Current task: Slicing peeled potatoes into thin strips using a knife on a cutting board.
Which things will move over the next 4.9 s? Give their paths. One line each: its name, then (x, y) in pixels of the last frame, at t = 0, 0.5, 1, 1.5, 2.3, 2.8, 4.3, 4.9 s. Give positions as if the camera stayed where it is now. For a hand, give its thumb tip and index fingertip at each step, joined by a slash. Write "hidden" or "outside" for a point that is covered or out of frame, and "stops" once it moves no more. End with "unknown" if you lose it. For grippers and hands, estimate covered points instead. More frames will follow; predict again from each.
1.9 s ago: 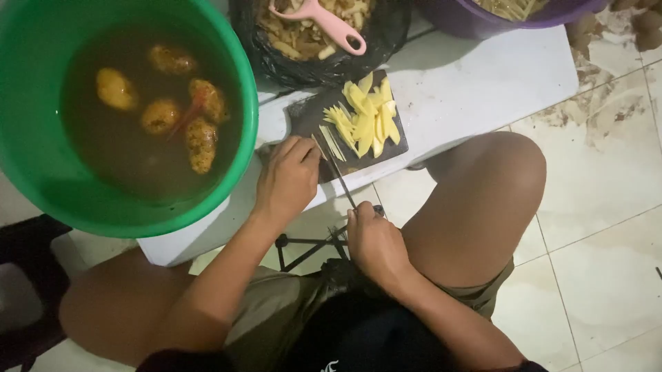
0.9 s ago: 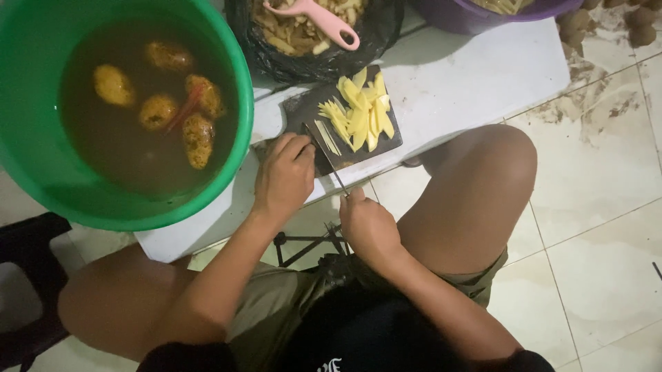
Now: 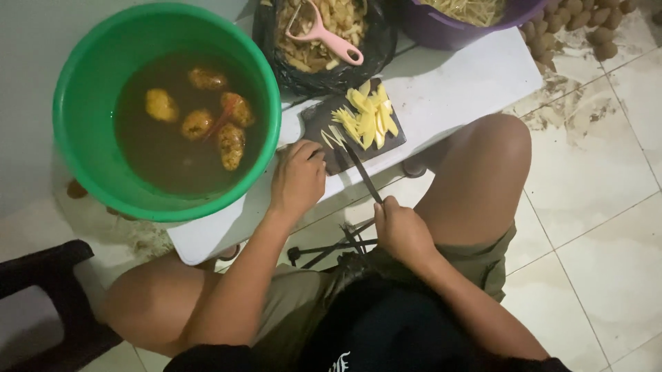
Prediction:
kitchen knife: (367, 182) (361, 176) (395, 147) (407, 144) (404, 147) (398, 151) (357, 171) (351, 169)
potato slice: hidden hidden hidden hidden hidden (341, 135) (331, 148) (330, 147)
left hand: (321, 163)/(322, 157) (317, 164)/(318, 158) (334, 151)/(331, 141) (374, 128)/(365, 121) (371, 124)/(365, 122) (352, 121)/(350, 123) (328, 154)/(331, 152) (326, 157)/(328, 152)
right hand: (378, 208)/(385, 218) (371, 197)/(379, 208) (401, 174)/(395, 192) (410, 170)/(397, 188) (407, 174)/(394, 191) (402, 175)/(391, 194) (371, 194)/(377, 205) (365, 194)/(378, 202)

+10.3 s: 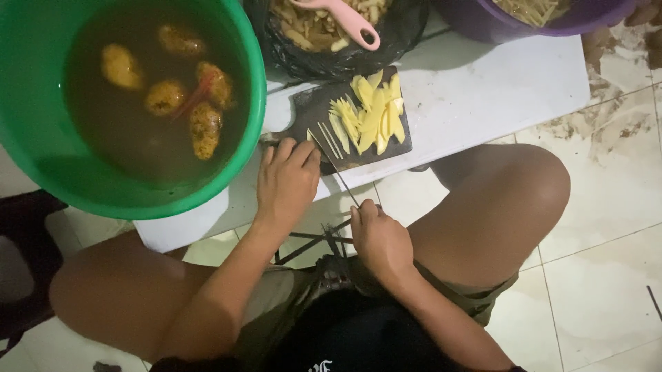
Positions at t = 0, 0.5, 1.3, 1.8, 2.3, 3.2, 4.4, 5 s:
potato slice: (316, 145) (316, 152) (313, 154) (303, 157) (304, 160) (322, 160) (313, 166) (306, 167)

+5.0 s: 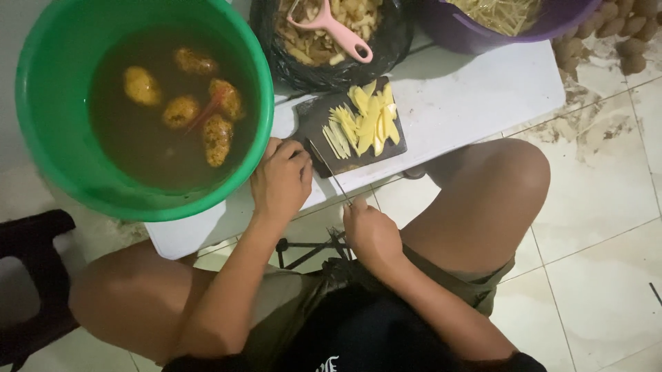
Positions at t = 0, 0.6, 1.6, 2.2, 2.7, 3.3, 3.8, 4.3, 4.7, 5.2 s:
kitchen knife: (336, 182) (351, 182) (355, 184) (398, 161) (400, 163) (388, 163) (345, 181) (354, 179) stops
potato slice: hidden hidden hidden hidden hidden (331, 126) (313, 151) (325, 151) stops
left hand: (307, 160)/(308, 158) (307, 160)/(308, 160) (294, 160)/(300, 154) (348, 147)/(343, 135) (377, 121)/(366, 121) (325, 129)/(327, 130) (304, 156)/(299, 143) (322, 156)/(324, 154) (323, 157)/(324, 152) (317, 160)/(326, 155)
right hand: (347, 211)/(358, 223) (363, 219)/(373, 229) (366, 211)/(374, 222) (403, 188)/(384, 212) (403, 190)/(387, 216) (393, 193)/(378, 213) (358, 209)/(366, 223) (366, 208)/(372, 219) (364, 208)/(373, 221) (359, 208)/(369, 222)

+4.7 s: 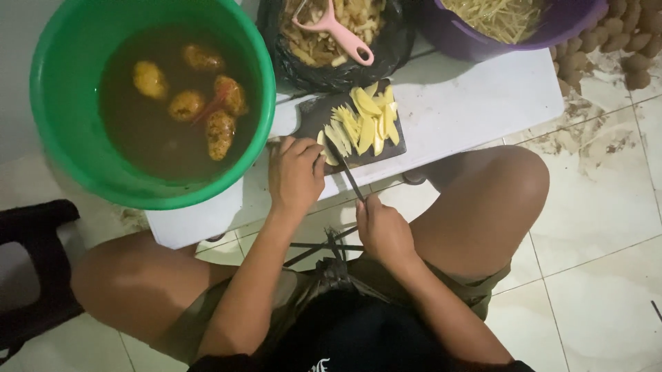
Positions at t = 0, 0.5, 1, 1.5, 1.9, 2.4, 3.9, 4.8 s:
right hand: (359, 207)/(368, 221) (355, 207)/(364, 222) (349, 206)/(359, 217) (350, 209)/(362, 220) (348, 205)/(360, 216) (354, 208)/(364, 221) (353, 207)/(363, 220) (344, 210)/(355, 223)

